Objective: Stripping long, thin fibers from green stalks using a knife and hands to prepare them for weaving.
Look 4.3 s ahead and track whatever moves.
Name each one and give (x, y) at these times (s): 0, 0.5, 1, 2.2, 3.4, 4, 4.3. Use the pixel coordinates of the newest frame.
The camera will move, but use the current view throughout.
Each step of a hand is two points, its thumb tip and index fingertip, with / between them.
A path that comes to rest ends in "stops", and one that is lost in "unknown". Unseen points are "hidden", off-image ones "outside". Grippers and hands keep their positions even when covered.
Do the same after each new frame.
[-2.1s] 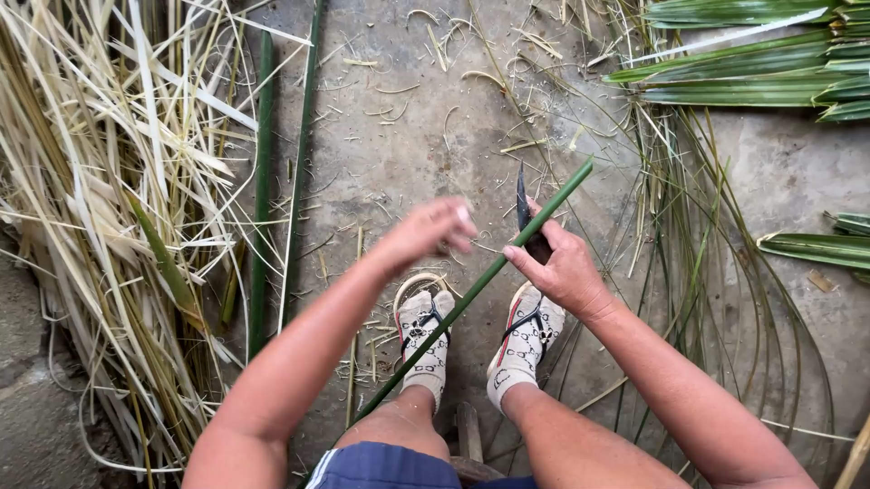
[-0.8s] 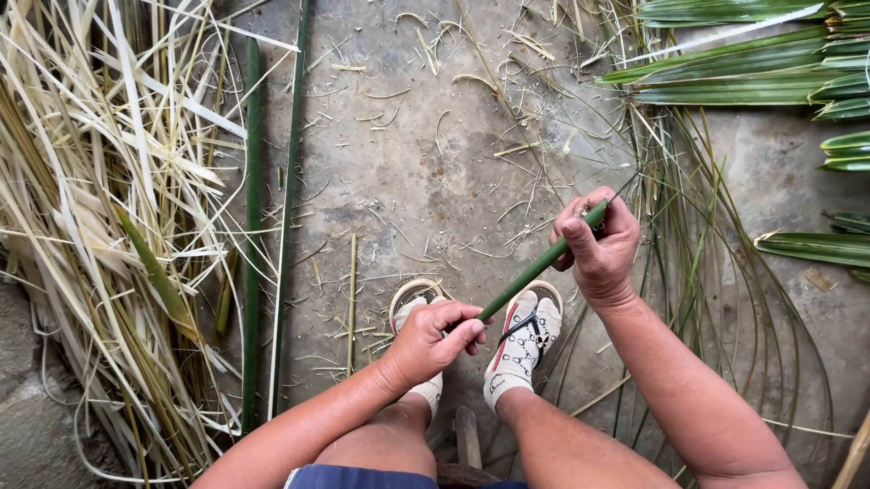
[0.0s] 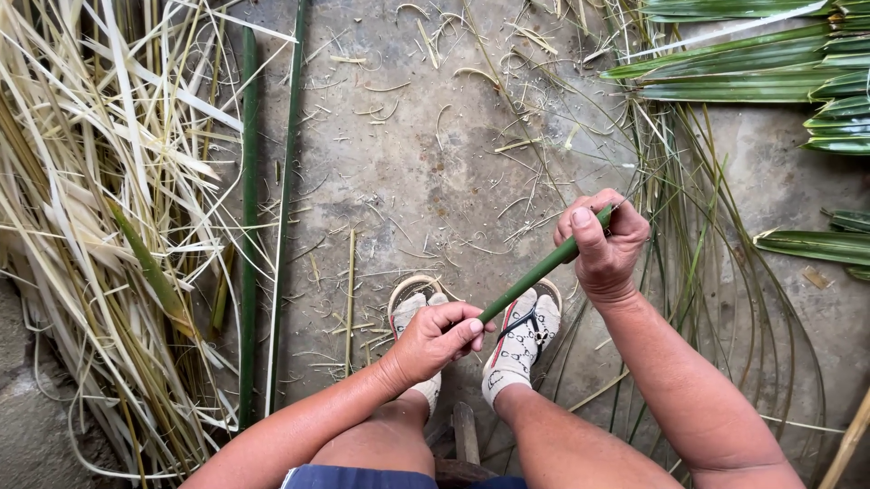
knife with wooden handle: (606, 221) (606, 228) (609, 233) (559, 201) (561, 211) (548, 198) (532, 213)
long green stalk: (503, 302) (502, 306) (502, 308) (490, 283) (526, 236) (534, 216) (534, 210)
left hand: (477, 321)/(486, 328) (478, 324)/(486, 336) (477, 326)/(485, 338) (475, 299)/(485, 308) (459, 306)/(464, 326) (460, 292)/(465, 312) (461, 289)/(467, 310)
right hand: (580, 206)/(583, 226) (574, 215)/(584, 237) (568, 221)/(585, 240) (538, 224)/(545, 227) (603, 165)/(550, 210) (530, 211)/(524, 230) (534, 196)/(515, 237)

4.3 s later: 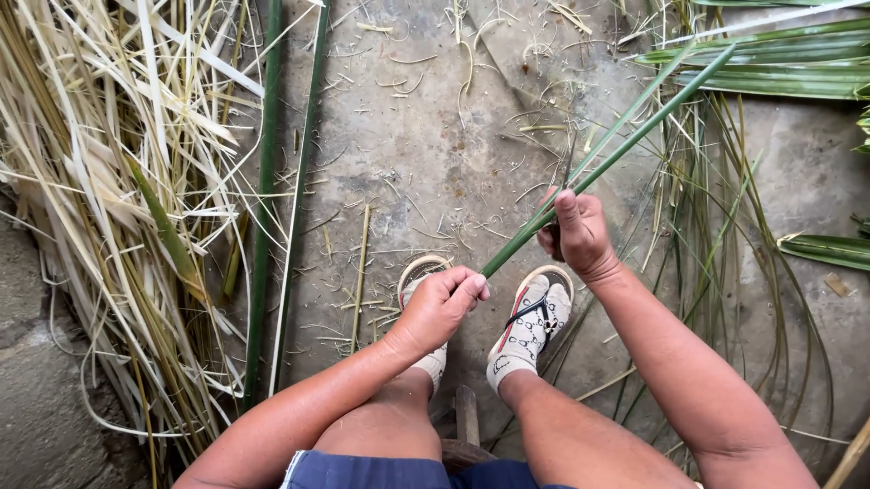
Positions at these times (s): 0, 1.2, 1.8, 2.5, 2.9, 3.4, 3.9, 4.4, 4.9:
knife with wooden handle: (561, 204) (589, 220) (581, 228) (551, 240) (530, 237) (556, 239) (583, 211) (545, 222) (559, 227)
long green stalk: (564, 201) (615, 195) (621, 191) (616, 197) (597, 186) (603, 178) (607, 190) (599, 190) (608, 195)
thin stalk strip: (632, 111) (728, 97) (707, 98) (671, 102) (659, 103) (699, 79) (700, 92) (662, 108) (686, 112)
left hand: (482, 277)/(487, 298) (488, 293)/(491, 308) (490, 293)/(492, 325) (491, 291)/(493, 322) (495, 278)/(501, 304) (481, 282)/(486, 305) (489, 287)/(493, 316) (489, 284)/(490, 313) (497, 292)/(499, 310)
right hand: (566, 187)/(541, 228) (552, 218)/(566, 224) (534, 240)/(566, 230) (522, 255)/(531, 258) (501, 260)/(509, 268) (576, 178)/(556, 218) (550, 212)/(555, 219) (525, 235)/(519, 261) (536, 229)/(526, 253)

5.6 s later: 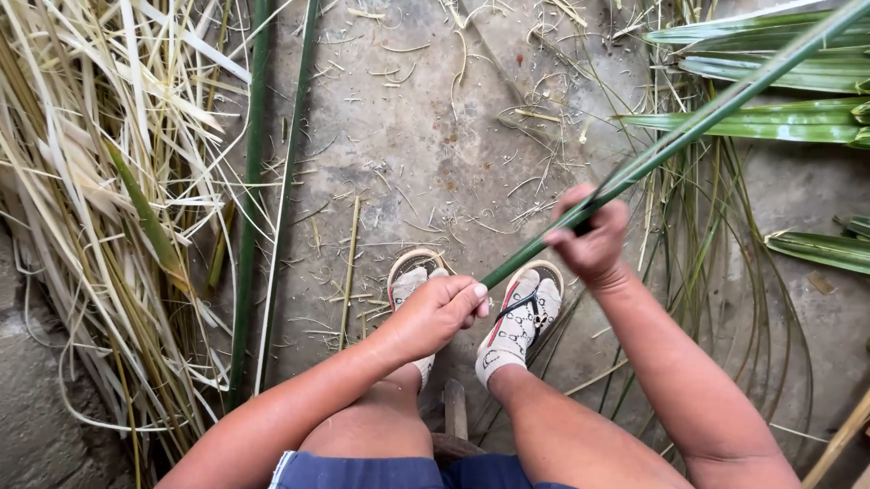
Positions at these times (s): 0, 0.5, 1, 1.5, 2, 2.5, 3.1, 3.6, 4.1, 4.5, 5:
knife with wooden handle: (590, 212) (548, 225) (593, 223) (625, 197) (578, 228) (548, 229) (615, 213) (623, 211) (574, 227) (560, 221) (533, 244)
long green stalk: (618, 183) (617, 188) (619, 194) (625, 200) (625, 195) (612, 187) (633, 195) (645, 205) (629, 186) (617, 180) (626, 190)
thin stalk strip: (720, 102) (671, 105) (741, 91) (745, 107) (713, 114) (671, 106) (784, 86) (728, 100) (715, 99) (683, 101) (660, 115)
right hand: (536, 239)/(552, 219) (512, 238)/(529, 247) (607, 191)/(579, 221) (596, 208)/(599, 207) (527, 240)/(558, 229) (498, 253)/(524, 255) (662, 163)/(629, 191) (579, 217)/(593, 219) (517, 251)/(551, 239) (513, 254)/(542, 244) (500, 268)/(517, 273)

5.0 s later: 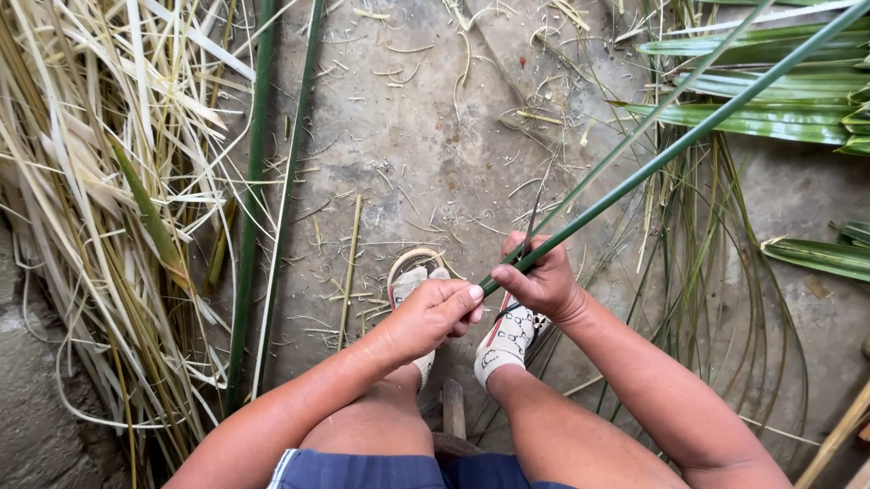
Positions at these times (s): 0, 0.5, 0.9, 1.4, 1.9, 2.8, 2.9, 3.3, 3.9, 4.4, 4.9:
knife with wooden handle: (527, 244) (621, 212) (620, 212) (575, 241) (606, 235) (660, 200) (653, 209) (616, 206) (586, 200) (583, 200) (573, 210)
long green stalk: (618, 192) (617, 211) (627, 212) (632, 203) (634, 216) (648, 214) (646, 208) (637, 201) (586, 181) (578, 179) (573, 183)
thin stalk strip: (652, 117) (761, 96) (755, 109) (730, 116) (745, 135) (781, 113) (779, 112) (769, 103) (719, 93) (715, 80) (705, 87)
left hand: (481, 287)/(479, 319) (475, 311)/(477, 341) (480, 299)/(481, 336) (483, 298)/(478, 337) (493, 294)/(491, 319) (477, 296)/(465, 331) (480, 297)/(468, 332) (473, 290)/(463, 325) (436, 283)/(423, 272) (436, 281)/(426, 277) (436, 277)/(430, 268)
right hand: (494, 268)/(511, 273) (643, 185)/(608, 204) (593, 214)/(601, 214) (529, 247)/(553, 243) (557, 240)/(576, 242) (630, 195)/(639, 205) (603, 211)/(623, 205) (587, 192)/(588, 215) (583, 208)/(577, 195) (584, 205)/(571, 189) (569, 209)/(561, 201)

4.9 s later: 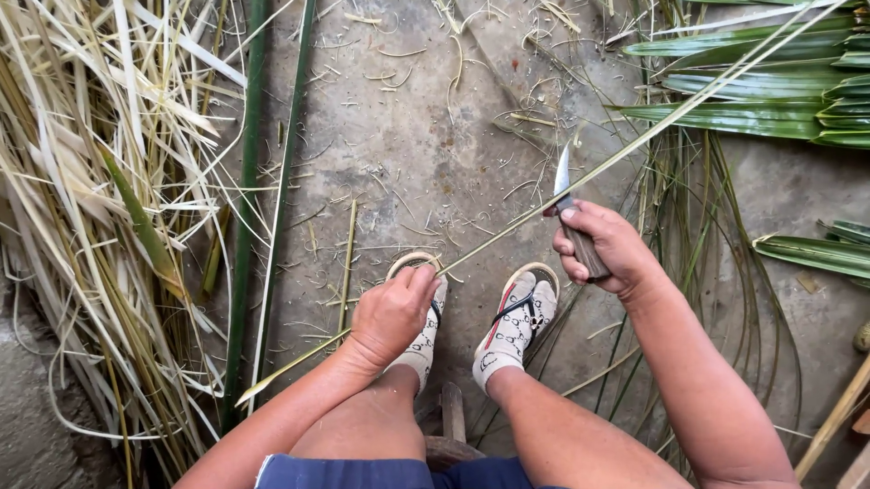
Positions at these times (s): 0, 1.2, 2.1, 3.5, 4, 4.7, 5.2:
knife with wooden handle: (571, 215) (584, 226) (666, 235) (521, 262) (491, 333) (494, 336) (485, 301)
long green stalk: (571, 187) (609, 203) (659, 239) (662, 203) (690, 162) (675, 137) (648, 146)
thin stalk strip: (700, 92) hidden (796, 160) (719, 152) (711, 147) (648, 134) (710, 160)
left hand: (436, 283)/(430, 275) (434, 348)/(429, 359) (457, 344)/(455, 368) (461, 294)/(443, 304) (513, 264)/(492, 251) (485, 268)/(481, 262) (495, 283)/(495, 274)
right hand: (567, 214)/(559, 205) (567, 247)/(569, 249) (647, 241)/(634, 235) (501, 283)/(516, 287) (468, 329)/(469, 344) (482, 306)/(483, 315) (483, 304)/(480, 306)

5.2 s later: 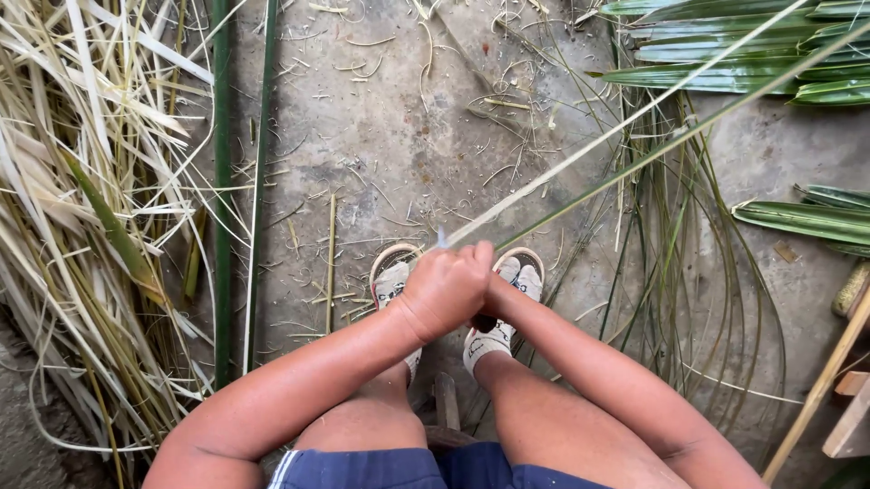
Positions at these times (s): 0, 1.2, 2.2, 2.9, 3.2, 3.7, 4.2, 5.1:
knife with wooden handle: (469, 292) (519, 237) (503, 277) (476, 299) (481, 295) (534, 247) (607, 187) (519, 243)
long green stalk: (618, 128) (433, 126) stops
thin stalk strip: (680, 139) (610, 127) (606, 117) (627, 135) (627, 133) (609, 141) (601, 156) (610, 133)
left hand: (475, 273)/(475, 265) (419, 261)/(419, 241) (421, 262)/(420, 255) (449, 276)/(442, 287) (452, 280)/(447, 289) (426, 306)/(439, 305) (365, 342)/(384, 345) (417, 278)/(430, 262)
right hand: (467, 296)/(464, 298) (520, 241)/(509, 240) (498, 267)/(498, 252) (463, 285)/(456, 269) (471, 279)/(465, 264) (529, 229)/(532, 219) (609, 171)/(615, 163) (510, 225)/(518, 213)

